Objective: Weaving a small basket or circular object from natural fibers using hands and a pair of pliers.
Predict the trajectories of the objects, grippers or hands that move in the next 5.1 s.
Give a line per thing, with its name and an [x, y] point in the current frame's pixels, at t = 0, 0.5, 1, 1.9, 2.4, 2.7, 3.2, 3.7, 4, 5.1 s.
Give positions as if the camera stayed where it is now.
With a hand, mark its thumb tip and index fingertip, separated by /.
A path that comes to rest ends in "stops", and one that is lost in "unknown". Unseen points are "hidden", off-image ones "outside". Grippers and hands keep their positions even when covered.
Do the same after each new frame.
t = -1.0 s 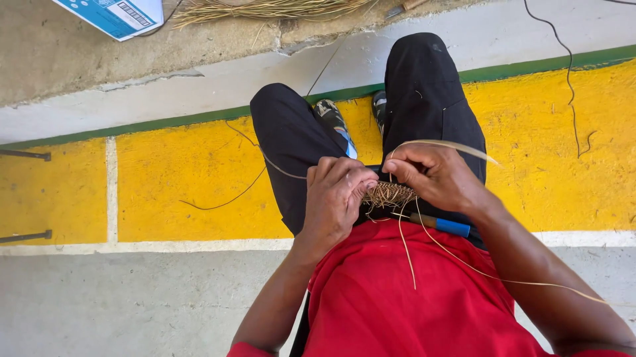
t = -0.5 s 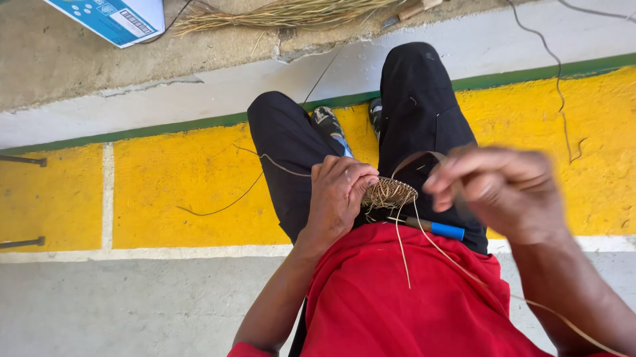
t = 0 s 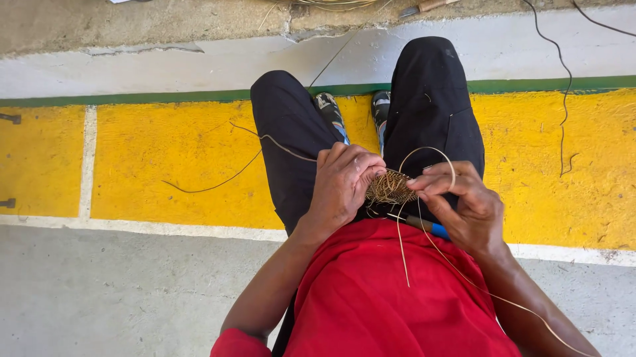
thin tan weaving strand: [433, 149] [430, 144] [415, 153] [410, 194] [409, 192] [404, 139] [418, 114] [419, 147] [434, 174] [398, 195]
left hand: [383, 171]/[382, 165] [383, 170]/[382, 165] [381, 172]/[380, 167] [382, 182]/[381, 175] [377, 177]/[381, 173] [377, 177]/[382, 174] [385, 171]/[387, 166] [389, 177]/[392, 171] [380, 175]/[403, 169] [381, 179]/[401, 173]
right hand: [419, 194]/[424, 189] [415, 186]/[418, 183] [405, 192]/[406, 185] [398, 184]/[389, 174] [398, 168]/[393, 163] [425, 105]/[418, 110] [399, 155]/[397, 142] [410, 137]/[405, 136] [462, 227]/[450, 196] [410, 160]/[403, 155]

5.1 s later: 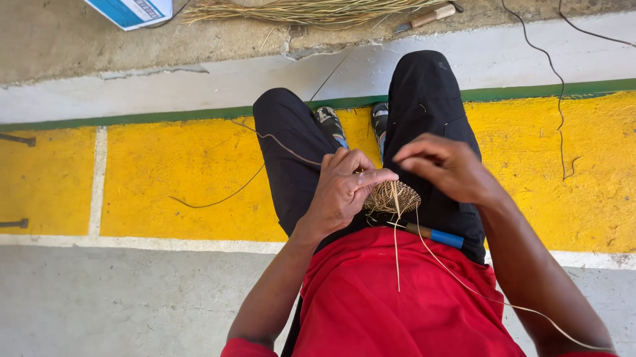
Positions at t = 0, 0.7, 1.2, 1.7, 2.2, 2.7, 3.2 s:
thin tan weaving strand: [396, 198] [402, 145] [397, 142] [408, 153] [400, 157] [388, 198] [381, 146]
left hand: [379, 184]/[397, 177] [383, 179]/[392, 170] [384, 183]/[391, 179] [370, 179]/[389, 170] [369, 178]/[387, 169] [378, 185]/[392, 178] [376, 177]/[389, 170]
right hand: [407, 166]/[400, 160] [396, 147]/[400, 159] [398, 117]/[417, 135] [401, 193]/[400, 183] [396, 182]/[397, 178] [399, 165]/[393, 159] [397, 134]/[388, 123]

